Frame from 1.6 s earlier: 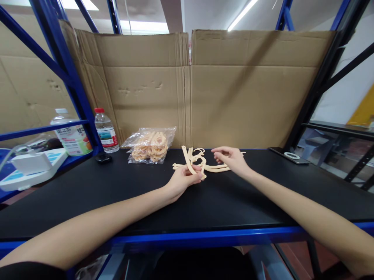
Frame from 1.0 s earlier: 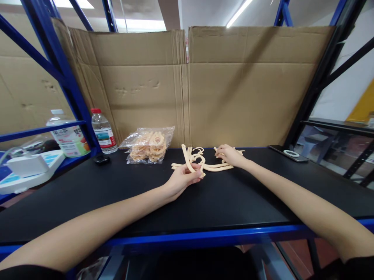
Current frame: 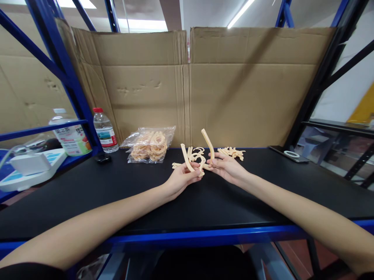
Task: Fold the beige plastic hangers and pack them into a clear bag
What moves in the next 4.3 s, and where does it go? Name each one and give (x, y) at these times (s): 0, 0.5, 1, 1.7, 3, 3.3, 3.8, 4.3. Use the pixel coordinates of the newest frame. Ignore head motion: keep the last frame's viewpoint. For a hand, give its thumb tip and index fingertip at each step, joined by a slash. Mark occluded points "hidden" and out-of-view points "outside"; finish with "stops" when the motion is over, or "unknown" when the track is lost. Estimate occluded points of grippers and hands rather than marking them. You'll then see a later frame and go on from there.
beige plastic folding hanger: (189, 163) (190, 164) (193, 167) (194, 168) (193, 171) (195, 169) (195, 165) (202, 164)
beige plastic hanger arm: (209, 145) (212, 154) (209, 157) (208, 156) (203, 158) (207, 155) (216, 159) (217, 166)
left hand: (204, 172)/(200, 167) (205, 177)/(200, 169) (206, 179)/(200, 172) (205, 178)/(197, 174) (205, 179)/(200, 175) (204, 176)/(200, 171) (197, 165)/(188, 162) (185, 162)/(181, 157)
right hand: (210, 162)/(211, 156) (206, 169)/(206, 166) (205, 174)/(205, 169) (206, 172)/(205, 168) (203, 178)/(204, 174) (203, 174)/(204, 170) (218, 161)/(218, 155) (226, 167)/(228, 164)

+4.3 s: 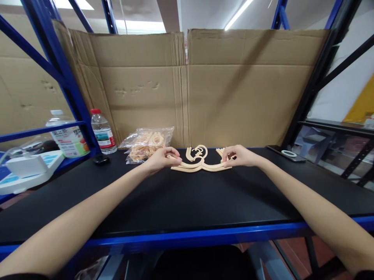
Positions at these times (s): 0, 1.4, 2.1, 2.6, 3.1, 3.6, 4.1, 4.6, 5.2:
beige plastic folding hanger: (188, 154) (188, 154) (188, 154) (188, 155) (186, 154) (181, 148) (184, 155) (183, 160) (184, 165)
beige plastic hanger hook: hidden (198, 151) (198, 151) (198, 149) (198, 150) (205, 144) (205, 150) (204, 154) (212, 154)
left hand: (183, 162)/(179, 158) (176, 163)/(181, 164) (174, 162)/(179, 164) (187, 152)/(190, 148) (185, 154)/(185, 154) (177, 153)/(180, 148) (189, 156)/(189, 154) (190, 158)/(185, 161) (201, 174)/(196, 171)
right hand: (224, 166)/(225, 164) (223, 166)/(224, 167) (221, 161)/(223, 163) (204, 152)/(200, 150) (201, 154)/(202, 154) (208, 147)/(206, 147) (210, 151)/(209, 150) (209, 160)/(207, 161) (207, 169)/(206, 167)

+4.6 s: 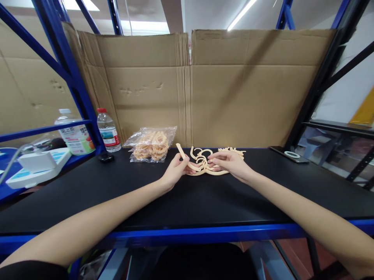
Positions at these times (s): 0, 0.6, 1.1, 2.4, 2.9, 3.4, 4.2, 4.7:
beige plastic folding hanger: (186, 159) (187, 164) (190, 173) (190, 165) (191, 165) (189, 164) (185, 164) (186, 166)
beige plastic hanger hook: (207, 153) (214, 153) (210, 156) (211, 155) (201, 159) (203, 159) (200, 157) (199, 159)
beige plastic hanger arm: hidden hidden (224, 153) (224, 153) (224, 153) (224, 153) (202, 147) (208, 153)
left hand: (193, 156)/(188, 160) (203, 173)/(198, 169) (203, 176)/(201, 176) (205, 174)/(197, 168) (207, 175)/(202, 171) stops
right hand: (212, 159)/(209, 160) (209, 168)/(209, 165) (207, 172)/(207, 173) (205, 169)/(207, 172) (213, 155)/(211, 157) (224, 160)/(221, 162) (211, 162)/(210, 157) (206, 171)/(203, 167)

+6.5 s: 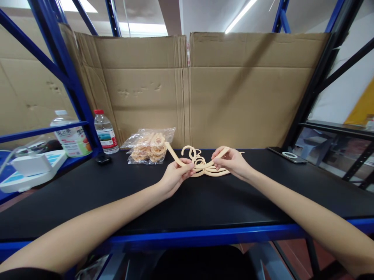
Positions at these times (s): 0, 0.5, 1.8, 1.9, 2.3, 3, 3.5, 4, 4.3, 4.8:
beige plastic folding hanger: (195, 165) (200, 165) (203, 166) (203, 166) (203, 166) (203, 165) (203, 165) (203, 164) (203, 164) hidden
beige plastic hanger hook: (189, 149) (205, 151) hidden hidden hidden hidden hidden hidden hidden hidden
beige plastic hanger arm: (217, 158) (217, 167) (216, 167) (215, 167) (216, 167) (214, 166) (214, 166) (217, 164) (217, 164) hidden
beige plastic hanger hook: (197, 152) (197, 152) (197, 152) (197, 152) (197, 152) (197, 152) (197, 152) (198, 150) (199, 150) (210, 149)
left hand: (197, 165)/(192, 163) (189, 160)/(185, 159) (182, 176)/(185, 173) (182, 176)/(185, 173) (180, 175)/(184, 171) (180, 175)/(184, 171) (182, 173)/(184, 170) (188, 158)/(193, 155) (188, 156)/(191, 157) (195, 161)/(196, 164)
right hand: (214, 161)/(215, 157) (220, 170)/(222, 167) (224, 176)/(225, 174) (224, 175)/(225, 174) (223, 174)/(224, 173) (225, 173)/(223, 172) (222, 170)/(220, 169) (205, 151)/(197, 152) (199, 154)/(199, 155) (214, 146)/(211, 146)

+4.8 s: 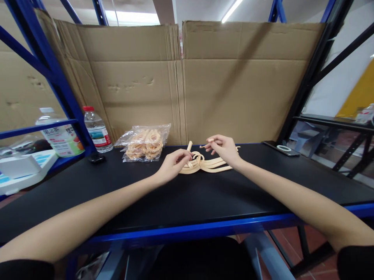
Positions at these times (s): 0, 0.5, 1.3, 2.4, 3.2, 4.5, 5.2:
beige plastic folding hanger: (188, 152) (182, 157) (181, 159) (182, 163) (184, 160) (182, 160) (184, 163)
beige plastic hanger hook: (205, 145) (203, 145) (206, 149) (204, 152) (203, 152) (186, 152) (185, 156)
beige plastic hanger arm: hidden hidden (219, 149) (219, 149) (219, 149) (198, 151) (205, 148)
left hand: (190, 157)/(191, 160) (192, 164)/(186, 151) (193, 165)/(189, 162) (195, 168)/(191, 167) (196, 167)/(191, 160) (197, 169)/(194, 165) (198, 170)/(194, 168)
right hand: (209, 142)/(206, 142) (202, 161)/(208, 156) (202, 164)/(201, 163) (198, 168)/(202, 166) (197, 167)/(198, 167) (208, 150)/(204, 150) (200, 166)/(200, 162)

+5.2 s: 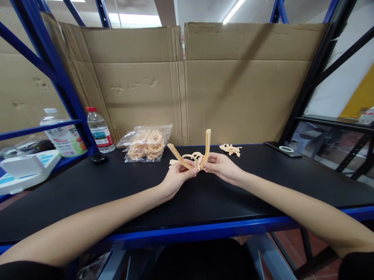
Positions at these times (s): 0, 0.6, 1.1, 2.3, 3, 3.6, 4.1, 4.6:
beige plastic folding hanger: hidden hidden hidden hidden (201, 166) (201, 168) (200, 167) (197, 157)
beige plastic folding hanger: hidden hidden hidden hidden hidden (201, 165) (200, 164) (197, 155)
beige plastic folding hanger: (187, 163) (190, 168) (191, 169) (193, 164) (199, 162) (200, 162) (199, 161) (197, 152)
beige plastic hanger hook: (188, 156) (190, 161) hidden hidden (200, 151) (198, 155) (196, 154) (193, 148)
beige plastic hanger arm: (207, 149) (203, 154) (199, 155) (206, 149) (214, 163) (212, 162) (217, 160) hidden
beige plastic folding hanger: (202, 170) (202, 170) (202, 170) (202, 170) (202, 170) (202, 174) (201, 173) (198, 161)
beige plastic folding hanger: hidden hidden hidden hidden (201, 169) (201, 170) (200, 170) (198, 159)
left hand: (200, 170)/(196, 168) (202, 175)/(196, 172) (200, 176)/(194, 173) (201, 169)/(197, 167) (180, 163)/(180, 158) (178, 175)/(177, 175) (201, 187)/(196, 169) (195, 171)/(193, 157)
right hand: (202, 166)/(203, 162) (200, 172)/(201, 167) (199, 176)/(203, 170) (200, 168)/(204, 162) (221, 168)/(220, 166) (227, 172)/(223, 171) (202, 179)/(203, 164) (201, 164)/(200, 155)

